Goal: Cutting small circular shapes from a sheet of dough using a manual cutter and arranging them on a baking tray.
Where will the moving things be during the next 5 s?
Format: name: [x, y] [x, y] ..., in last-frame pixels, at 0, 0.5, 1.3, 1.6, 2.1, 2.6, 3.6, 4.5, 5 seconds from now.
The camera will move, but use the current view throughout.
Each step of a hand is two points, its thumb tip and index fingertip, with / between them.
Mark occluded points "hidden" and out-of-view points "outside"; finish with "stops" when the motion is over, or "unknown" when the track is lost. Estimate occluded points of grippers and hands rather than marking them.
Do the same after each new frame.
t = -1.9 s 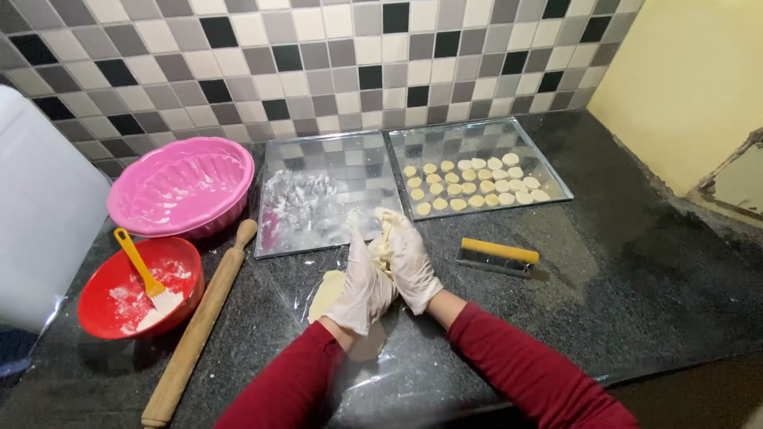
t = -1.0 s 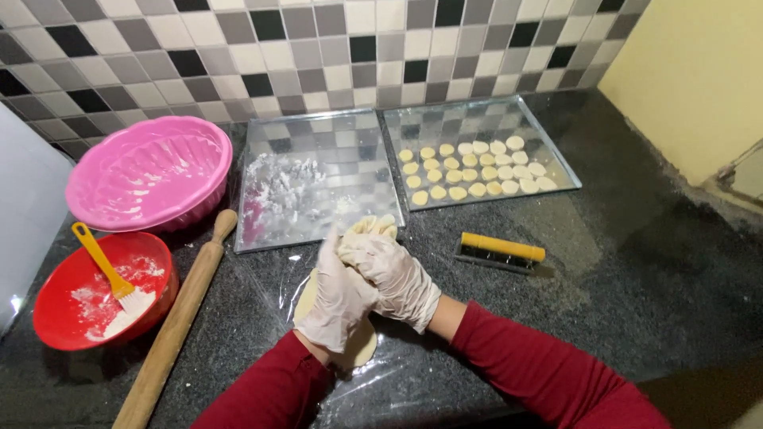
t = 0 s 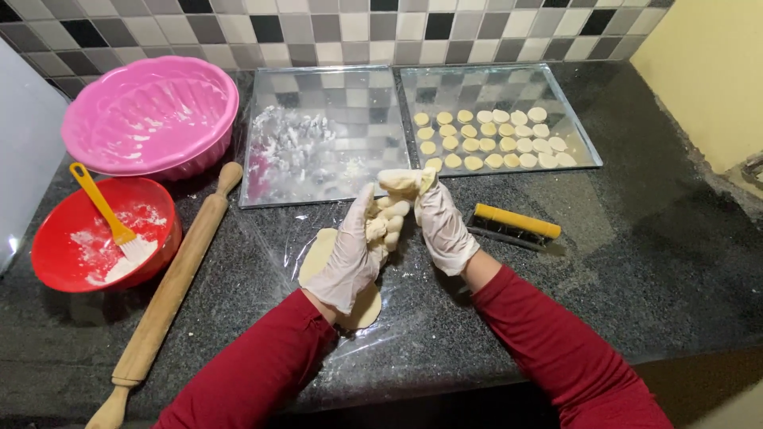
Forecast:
lump of dough scraps: [407, 189] [412, 207] [391, 199] [425, 185] [418, 189] [381, 203] [386, 201] [389, 208] [404, 202]
left hand: [386, 208]/[387, 185] [370, 181]/[370, 226] [324, 184]/[381, 169] [348, 169]/[393, 172] [339, 171]/[392, 176] [367, 189]/[391, 188] [328, 182]/[394, 166] [350, 178]/[395, 188] [371, 175]/[406, 218]
right hand: [397, 188]/[386, 174] [406, 205]/[400, 220] [378, 201]/[377, 176] [402, 190]/[396, 171] [417, 166]/[402, 187] [383, 191]/[376, 178] [376, 208]/[374, 186] [392, 187]/[379, 201] [406, 182]/[384, 189]

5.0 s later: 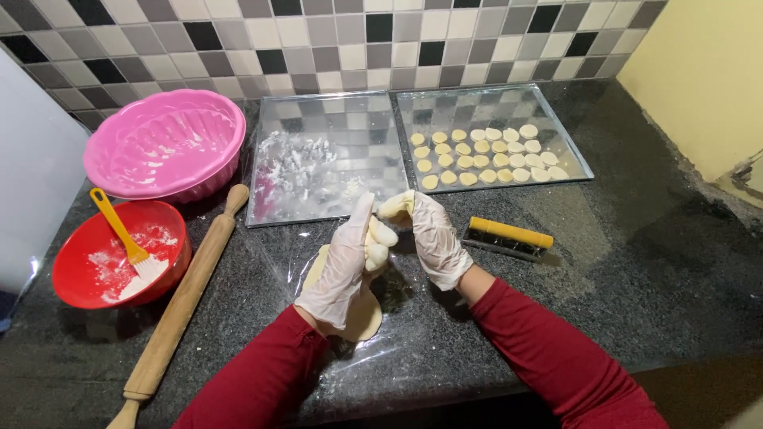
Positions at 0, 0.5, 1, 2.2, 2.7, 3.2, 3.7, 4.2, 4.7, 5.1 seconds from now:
lump of dough scraps: [401, 217] [404, 232] [402, 223] [404, 231] [416, 207] [404, 233] [415, 224] [422, 214] [394, 240] [409, 230]
left hand: [368, 193]/[402, 232] [384, 213]/[380, 184] [377, 199]/[386, 194] [342, 201]/[382, 190] [386, 202]/[416, 230] [372, 232]/[376, 216] [358, 217]/[372, 181] [383, 215]/[414, 244] [372, 205]/[383, 189] [350, 218]/[374, 195]
right hand: [402, 198]/[381, 206] [405, 184]/[387, 214] [396, 190]/[393, 229] [403, 188]/[402, 226] [417, 186]/[391, 196] [415, 195]/[381, 218] [420, 198]/[416, 232] [413, 205]/[383, 210] [403, 206]/[377, 228] [406, 196]/[408, 231]

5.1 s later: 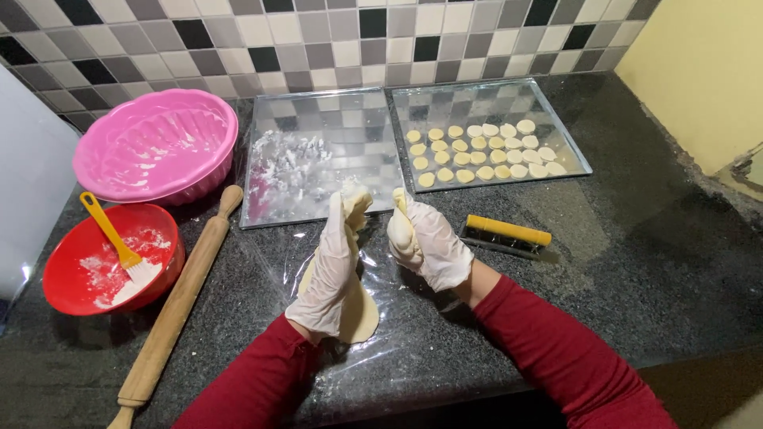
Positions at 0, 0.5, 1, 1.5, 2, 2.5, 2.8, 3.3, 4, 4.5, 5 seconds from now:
lump of dough scraps: [402, 228] [392, 228] [394, 228] [387, 222] [388, 224] [387, 208] [389, 213] [398, 222] [403, 228] [403, 222] [395, 227]
left hand: [340, 216]/[365, 192] [321, 201]/[361, 189] [316, 196]/[361, 191] [356, 205]/[377, 204] [373, 207]/[375, 204] [374, 208]/[370, 206] [384, 207]/[379, 206] [406, 225]/[402, 218] [353, 198]/[373, 199] [357, 202]/[373, 200] [357, 205]/[375, 196]
right hand: [398, 193]/[400, 228] [376, 232]/[370, 221] [387, 213]/[374, 220] [378, 219]/[377, 218] [382, 212]/[384, 213] [384, 209]/[384, 199] [380, 214]/[385, 203] [380, 209]/[374, 207] [393, 217]/[387, 219] [391, 209]/[395, 220] [387, 213]/[379, 220]

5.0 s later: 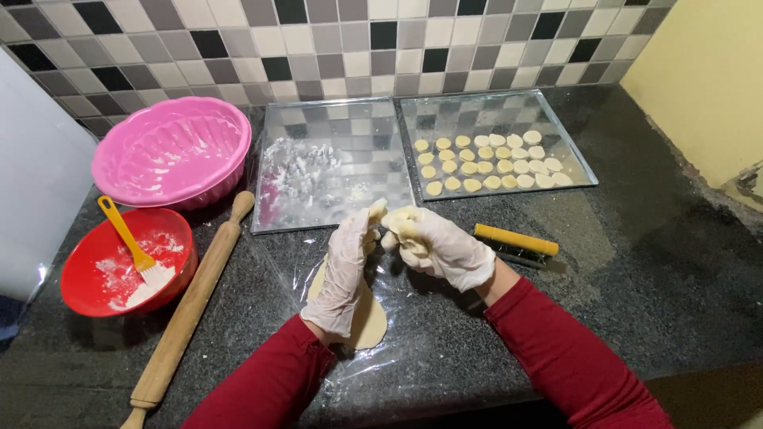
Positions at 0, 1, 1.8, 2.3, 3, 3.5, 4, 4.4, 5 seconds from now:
lump of dough scraps: [404, 232] [389, 243] [398, 227] [401, 228] [378, 228] [265, 259] stops
flat oval dough sheet: [361, 310] [361, 310] [361, 310] [361, 310] [361, 310] [361, 310] [342, 304] [356, 294] [381, 284]
left hand: [368, 211]/[386, 202] [360, 208]/[401, 212] [401, 222]/[399, 224] [402, 220]/[401, 232] [390, 222]/[380, 220] [282, 249]/[273, 221] [337, 278]/[328, 268] [340, 259]/[348, 261] [357, 291]/[350, 276]
right hand: [397, 219]/[389, 226] [377, 235]/[381, 223] [393, 222]/[388, 213] [387, 226]/[389, 218] [378, 241]/[370, 223] [371, 279]/[357, 254] [371, 274]/[360, 261] [361, 273]/[353, 248] [393, 256]/[392, 249]

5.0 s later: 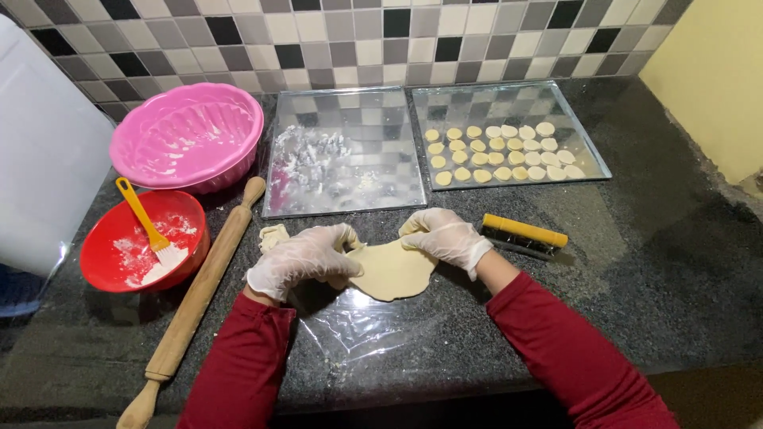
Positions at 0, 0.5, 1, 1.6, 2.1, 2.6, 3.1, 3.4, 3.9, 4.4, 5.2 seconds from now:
flat oval dough sheet: [389, 269] [385, 263] [381, 266] [374, 259] [381, 214] [379, 264] [387, 264] stops
yellow-handled dough cutter: [522, 236] [522, 236] [522, 236] [522, 236] [522, 236] [522, 236] [519, 231] [517, 227] [450, 249] [453, 250] [468, 246]
left hand: [365, 277]/[358, 263] [342, 273]/[340, 275] [343, 274]/[342, 274] [360, 241]/[358, 246] [349, 210]/[344, 214] [358, 264]/[351, 262] [382, 275]/[371, 270] stops
right hand: [401, 245]/[400, 238] [359, 314]/[353, 260] [367, 311]/[359, 257] [382, 273]/[371, 231] [412, 223]/[409, 216] [415, 275]/[410, 266] [453, 214]/[446, 199] [501, 235]/[508, 226] [443, 258]/[425, 238] [446, 260]/[430, 242] [384, 224]/[387, 218]

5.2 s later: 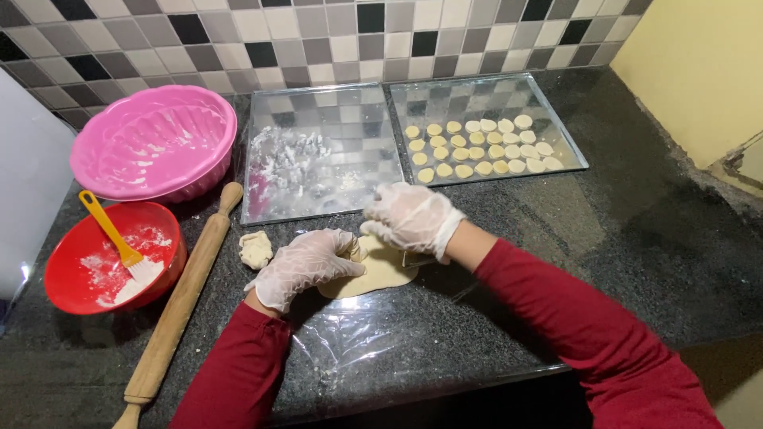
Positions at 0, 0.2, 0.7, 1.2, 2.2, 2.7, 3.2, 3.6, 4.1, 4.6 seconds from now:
yellow-handled dough cutter: [452, 244] [455, 243] [456, 244] [457, 243] [435, 248] [467, 222] [475, 218] stops
right hand: [367, 226]/[370, 220] [358, 228]/[357, 212] [360, 234]/[359, 221] [362, 235]/[366, 218] [417, 264]/[413, 251] [441, 230]/[446, 222] [401, 247]/[410, 249] [411, 255]/[416, 261] [404, 269]/[401, 259] [406, 264]/[398, 263]

